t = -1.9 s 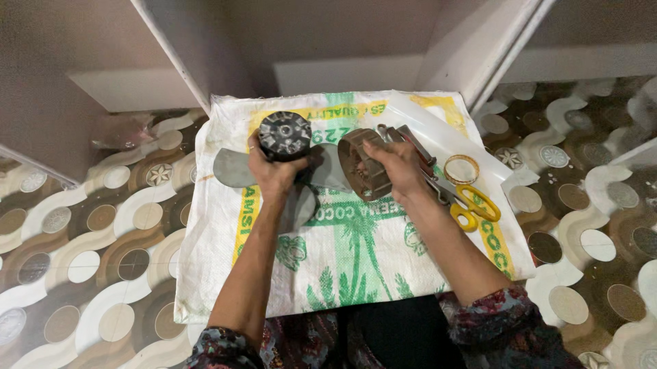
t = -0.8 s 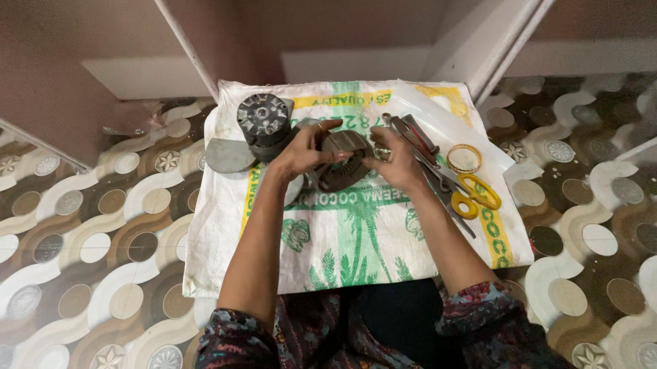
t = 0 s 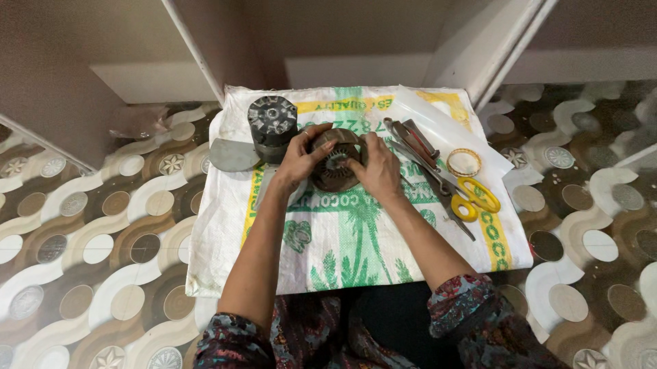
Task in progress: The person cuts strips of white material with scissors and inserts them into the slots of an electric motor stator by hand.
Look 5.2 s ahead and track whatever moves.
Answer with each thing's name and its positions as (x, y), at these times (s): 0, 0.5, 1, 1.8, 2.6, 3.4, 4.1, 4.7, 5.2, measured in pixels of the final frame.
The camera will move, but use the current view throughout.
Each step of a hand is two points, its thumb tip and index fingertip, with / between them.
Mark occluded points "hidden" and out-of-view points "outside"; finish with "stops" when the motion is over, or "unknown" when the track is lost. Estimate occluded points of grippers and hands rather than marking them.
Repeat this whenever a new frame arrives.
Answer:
short rusty flat stick: hidden hidden (370, 166) hidden (343, 165) (339, 169) (341, 165) (343, 189) (349, 190)
small metal ring spanner: (395, 132) (392, 128) hidden hidden hidden hidden (376, 206) stops
left hand: (335, 145)/(332, 127) (338, 151)/(328, 129) (342, 144)/(336, 128) (354, 139)/(334, 130) (357, 139)/(332, 129) (358, 139)/(332, 132) (358, 137)/(333, 130) (343, 138)/(317, 132) (341, 165)/(320, 139)
right hand: (348, 161)/(364, 139) (394, 147)/(386, 129) (379, 172)/(375, 156) (343, 190)/(343, 169) (361, 179)/(353, 168) (344, 177)/(339, 173) (365, 177)/(353, 168) (354, 179)/(363, 160) (350, 160)/(359, 135)

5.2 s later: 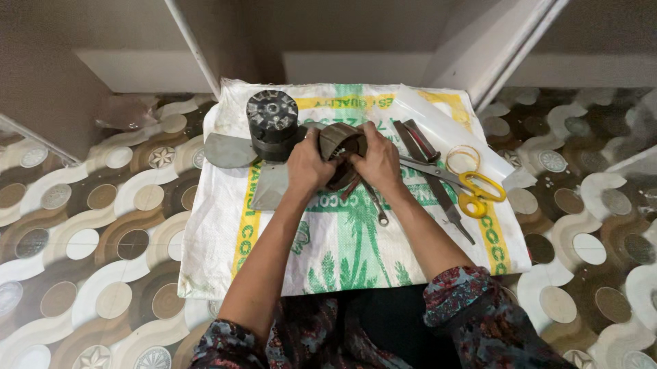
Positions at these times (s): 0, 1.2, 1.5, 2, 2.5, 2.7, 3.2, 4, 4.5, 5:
narrow white insulation strip: hidden hidden hidden hidden hidden hidden hidden (342, 123) (338, 178) (353, 136)
left hand: (342, 161)/(322, 133) (337, 162)/(328, 123) (331, 162)/(328, 123) (344, 157)/(331, 129) (337, 143)/(327, 130) (332, 150)/(318, 131) (321, 153)/(316, 132) (322, 143)/(323, 133) (323, 133)/(326, 134) (346, 160)/(348, 161)
right hand: (351, 156)/(362, 130) (353, 155)/(361, 125) (352, 157)/(362, 126) (353, 155)/(366, 123) (349, 160)/(363, 138) (347, 155)/(361, 131) (371, 115)/(379, 113) (352, 122)/(355, 129) (331, 162)/(338, 138) (350, 130)/(350, 136)

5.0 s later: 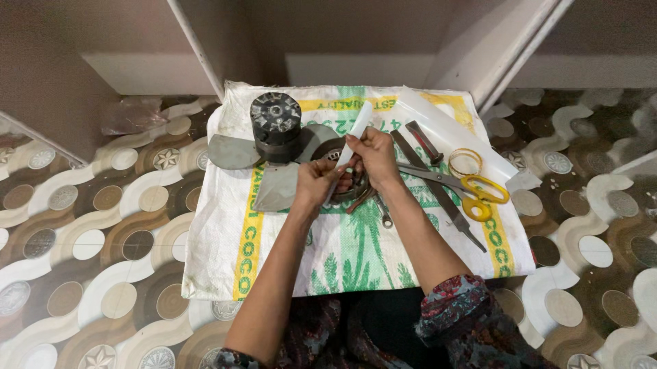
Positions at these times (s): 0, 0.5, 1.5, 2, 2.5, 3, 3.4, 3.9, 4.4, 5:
narrow white insulation strip: (352, 141) (367, 134) (353, 163) (355, 165) (353, 166) (353, 160) (347, 164) stops
left hand: (345, 166)/(347, 167) (334, 162)/(338, 167) (331, 163)/(331, 160) (329, 163)/(330, 159) (328, 164)/(329, 159) (327, 158)/(330, 154) (331, 159)/(333, 156) (332, 149)/(333, 146) stops
right hand: (349, 136)/(349, 142) (340, 156)/(339, 153) (339, 171)/(337, 156) (335, 174)/(333, 159) (335, 176)/(334, 162) (340, 161)/(341, 158) (346, 167)/(346, 163) (341, 160)/(341, 155) (336, 162)/(338, 149) (343, 165)/(347, 163)

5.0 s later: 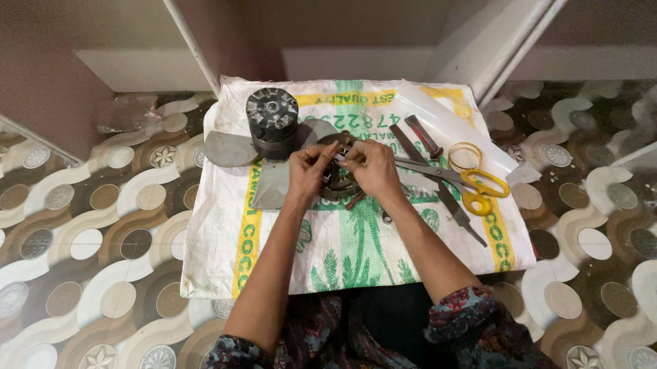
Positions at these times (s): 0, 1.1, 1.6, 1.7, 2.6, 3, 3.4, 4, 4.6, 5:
round brown motor stator: (338, 169) (347, 155) (345, 157) (347, 155) (345, 155) stops
narrow white insulation strip: (347, 158) (368, 170) (355, 172) (361, 172) (399, 196) (401, 197) (401, 196) (357, 176) (355, 179) (350, 175)
left hand: (333, 146)/(337, 146) (349, 152)/(352, 124) (358, 139)/(339, 116) (354, 142)/(338, 116) (361, 131)/(334, 130) (353, 130)/(330, 134) (355, 130)/(326, 131) (357, 130)/(332, 133) (352, 131)/(330, 132) (352, 131)/(333, 136)
right hand: (344, 163)/(348, 160) (356, 171)/(355, 167) (360, 175)/(358, 168) (360, 176)/(360, 171) (357, 178)/(355, 176) (352, 176)/(353, 176) (352, 176)/(354, 175) (354, 178)/(355, 175) (347, 186)/(356, 177) (352, 180)/(354, 176)

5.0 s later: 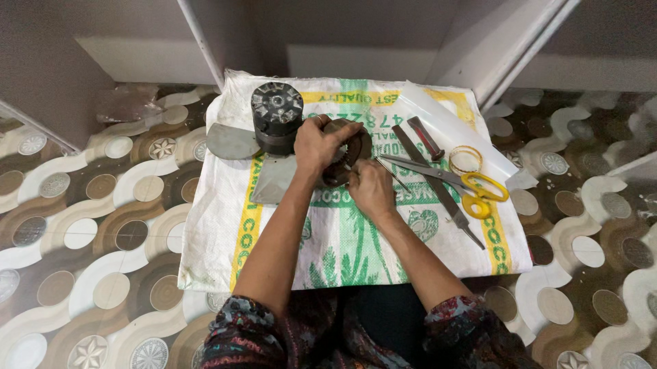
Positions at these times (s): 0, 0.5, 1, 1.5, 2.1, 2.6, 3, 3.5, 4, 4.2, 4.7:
left hand: (357, 127)/(337, 131) (356, 126)/(336, 130) (360, 136)/(340, 136) (355, 145)/(346, 138) (351, 147)/(342, 142) (351, 142)/(341, 141) (350, 142)/(340, 144) (352, 144)/(340, 141) (351, 146)/(344, 145) stops

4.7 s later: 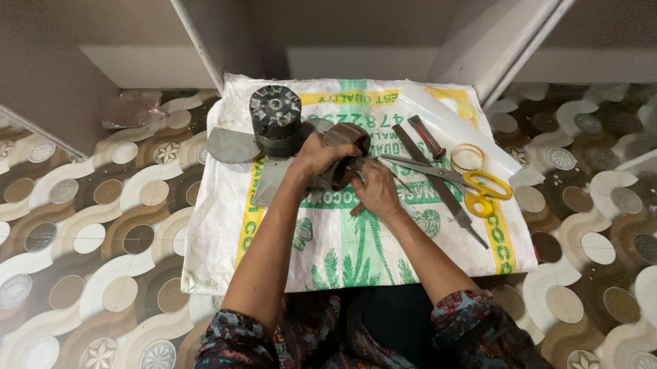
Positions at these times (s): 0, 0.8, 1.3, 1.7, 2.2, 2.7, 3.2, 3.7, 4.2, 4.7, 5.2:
round brown motor stator: (344, 152) (342, 152) (343, 152) (343, 152) (344, 152) (343, 151) (342, 152) (335, 154) (326, 145) stops
narrow white insulation strip: (357, 173) (355, 172) (357, 173) (356, 173) (354, 174) (352, 172) (351, 168) (352, 156) (404, 148) (402, 139) (400, 139)
left hand: (354, 150)/(345, 144) (352, 150)/(342, 146) (353, 151)/(339, 150) (353, 150)/(341, 144) (354, 152)/(339, 148) (353, 152)/(342, 150) (351, 145)/(335, 144) (326, 142)/(318, 111) (336, 144)/(330, 132) (337, 151)/(343, 157) (338, 150)/(342, 159)
right hand: (356, 176)/(354, 167) (354, 178)/(355, 162) (353, 177)/(356, 163) (353, 177)/(354, 165) (354, 177)/(355, 168) (357, 178)/(355, 167) (364, 177)/(362, 171) (363, 162)/(362, 160) (363, 152)/(352, 150) (357, 152)/(349, 151) (354, 154)/(346, 147)

